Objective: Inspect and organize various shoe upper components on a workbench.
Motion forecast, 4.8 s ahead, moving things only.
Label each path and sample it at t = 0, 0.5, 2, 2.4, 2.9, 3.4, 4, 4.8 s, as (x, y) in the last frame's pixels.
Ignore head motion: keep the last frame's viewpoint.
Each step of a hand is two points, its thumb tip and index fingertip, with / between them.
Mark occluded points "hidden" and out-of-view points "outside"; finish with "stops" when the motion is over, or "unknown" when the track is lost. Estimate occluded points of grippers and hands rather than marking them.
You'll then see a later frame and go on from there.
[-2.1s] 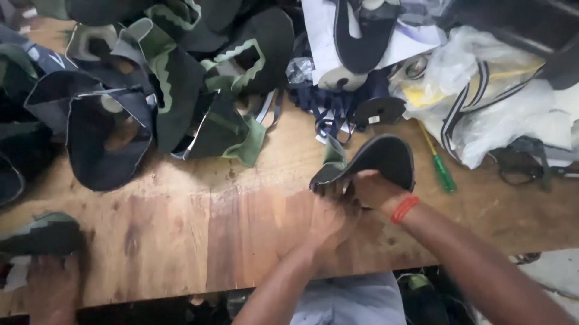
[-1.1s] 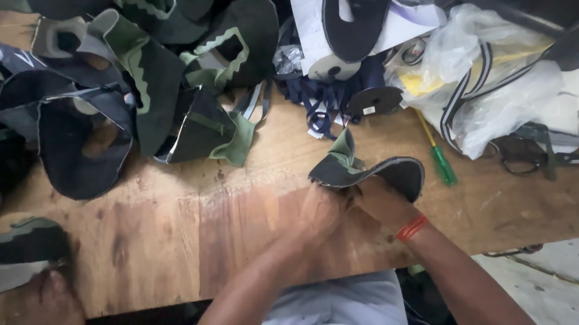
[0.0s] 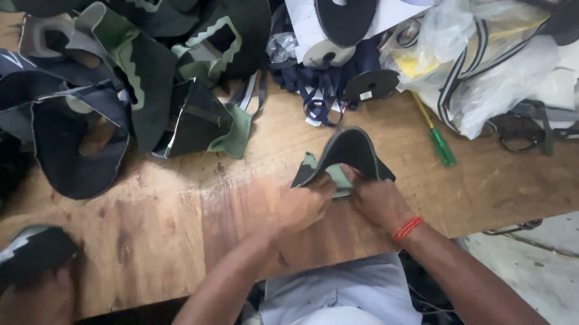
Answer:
black shoe upper with green trim: (344, 161) (341, 162) (340, 151) (345, 157) (344, 179) (348, 165) (363, 162) (316, 155)
left hand: (326, 204)/(330, 191) (339, 174)/(333, 149) (332, 174)/(335, 157) (319, 193)/(327, 173) (323, 214)/(330, 196) (323, 219)/(318, 223) (338, 197)/(341, 187) (325, 175)/(325, 166)
right hand: (351, 192)/(346, 167) (355, 187)/(349, 170) (355, 182)/(349, 168) (363, 187)/(347, 169) (360, 206)/(356, 190) (348, 190)/(343, 171) (346, 187)/(343, 159) (344, 170)/(343, 160)

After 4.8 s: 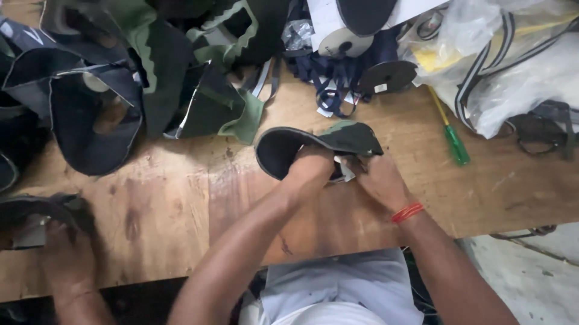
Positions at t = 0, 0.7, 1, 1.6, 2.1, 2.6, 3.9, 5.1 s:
black shoe upper with green trim: (321, 146) (323, 159) (324, 154) (318, 153) (320, 158) (319, 148) (319, 153) (319, 142)
left hand: (330, 166)/(330, 158) (327, 173)/(338, 147) (332, 167)/(343, 142) (335, 157)/(342, 139) (324, 184)/(341, 161) (330, 173)/(336, 149) (317, 174)/(321, 168) (321, 150)/(321, 152)
right hand: (349, 162)/(348, 151) (358, 165)/(351, 152) (357, 168)/(345, 151) (355, 166)/(353, 156) (355, 164)/(354, 167) (346, 162)/(344, 150) (355, 171)/(355, 167) (349, 167)/(351, 161)

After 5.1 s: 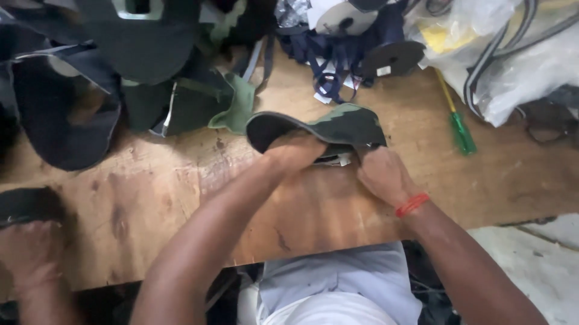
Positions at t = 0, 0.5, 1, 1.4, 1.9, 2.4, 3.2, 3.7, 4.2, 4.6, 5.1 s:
black shoe upper with green trim: (321, 129) (321, 138) (325, 146) (327, 152) (326, 140) (332, 139) (333, 143) (334, 143) (354, 146) (357, 147) (359, 136)
left hand: (323, 138)/(322, 139) (313, 162)/(323, 150) (313, 166)/(321, 152) (313, 170)/(321, 151) (320, 157)/(326, 134) (318, 179)/(331, 157) (341, 199)/(337, 184) (355, 192)/(359, 166) (348, 166)/(332, 140) (327, 160)/(334, 146) (320, 151)/(332, 135)
right hand: (352, 157)/(354, 151) (362, 164)/(351, 152) (363, 178)/(349, 165) (375, 189)/(344, 171) (335, 197)/(333, 158) (356, 160)/(352, 154) (350, 170)/(352, 168) (386, 141)/(378, 98) (343, 206)/(336, 214) (340, 155)/(344, 140) (335, 152)/(343, 133)

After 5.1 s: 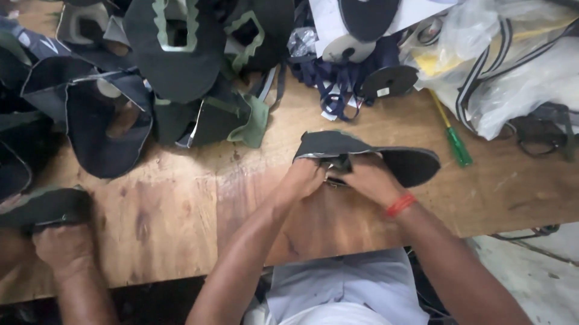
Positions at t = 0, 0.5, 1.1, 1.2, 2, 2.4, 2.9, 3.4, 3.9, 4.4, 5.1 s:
black shoe upper with green trim: (357, 152) (360, 152) (361, 153) (360, 156) (355, 160) (358, 164) (365, 156) (351, 161) (329, 157) (327, 144) (424, 253)
left hand: (322, 167)/(332, 151) (321, 174)/(322, 172) (335, 179)/(330, 177) (335, 183)/(333, 177) (333, 194)/(330, 178) (344, 213)/(338, 177) (358, 223)/(349, 179) (357, 254)/(349, 241) (293, 186)/(285, 147) (314, 220)/(308, 191) (370, 271)/(367, 262)
right hand: (336, 167)/(342, 150) (346, 155)/(350, 142) (353, 162)/(350, 154) (360, 169)/(350, 155) (353, 176)/(352, 165) (367, 196)/(358, 184) (358, 174)/(347, 166) (328, 195)/(326, 190) (314, 201)/(312, 180) (334, 206)/(330, 182) (516, 236)/(500, 228)

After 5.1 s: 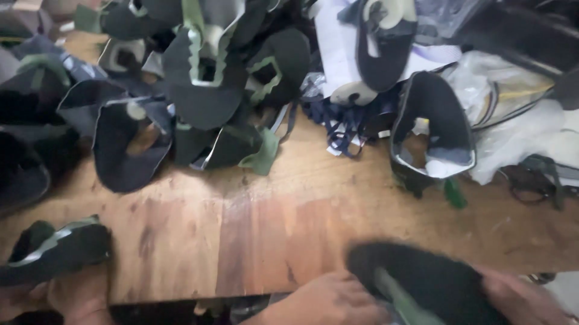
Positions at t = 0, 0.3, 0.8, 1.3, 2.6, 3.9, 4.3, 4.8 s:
black shoe upper with white lining: (432, 131) (432, 131) (435, 139) (406, 240) hidden hidden hidden hidden
black shoe upper with green collar and grey lining: (276, 68) (276, 68) (276, 68) (276, 68) (282, 61) (354, 239) (365, 235) (357, 191)
left hand: (368, 294)/(365, 284) (369, 185)/(363, 184) (378, 169)/(381, 163) (339, 264)/(345, 230) (282, 86)/(273, 77) (349, 229)/(345, 201) (316, 201)/(302, 167) (348, 166)/(357, 149)
right hand: (511, 275)/(495, 267) outside (504, 315)/(509, 308) (426, 250)/(436, 231) (367, 228)/(373, 209) (391, 237)/(387, 207) (400, 240)/(392, 211) (383, 198)/(380, 167)

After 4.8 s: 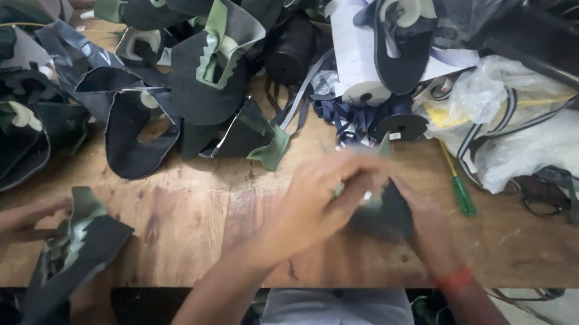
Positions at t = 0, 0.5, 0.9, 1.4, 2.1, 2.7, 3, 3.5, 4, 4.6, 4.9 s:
black shoe upper with green collar and grey lining: (378, 203) (342, 189) (344, 177) (366, 173) (367, 187) (363, 170) (369, 165) (367, 180) (361, 186) (373, 185) (354, 167)
left hand: (366, 175)/(378, 158) (346, 207)/(354, 194) (336, 208)/(346, 186) (344, 202)/(346, 190) (345, 234)/(347, 218) (359, 224)/(357, 201) (360, 222)/(356, 195) (359, 214)/(357, 197) (352, 219)/(353, 203) (361, 215)/(363, 205) (342, 187)/(344, 186)
right hand: (395, 207)/(395, 176) (391, 223)/(394, 224) (353, 200)/(346, 193) (365, 202)/(369, 187) (367, 202)/(373, 206) (357, 192)/(350, 187) (349, 192)/(364, 190) (360, 197)/(353, 193) (355, 198)/(352, 186) (360, 208)/(358, 201) (365, 218)/(354, 201)

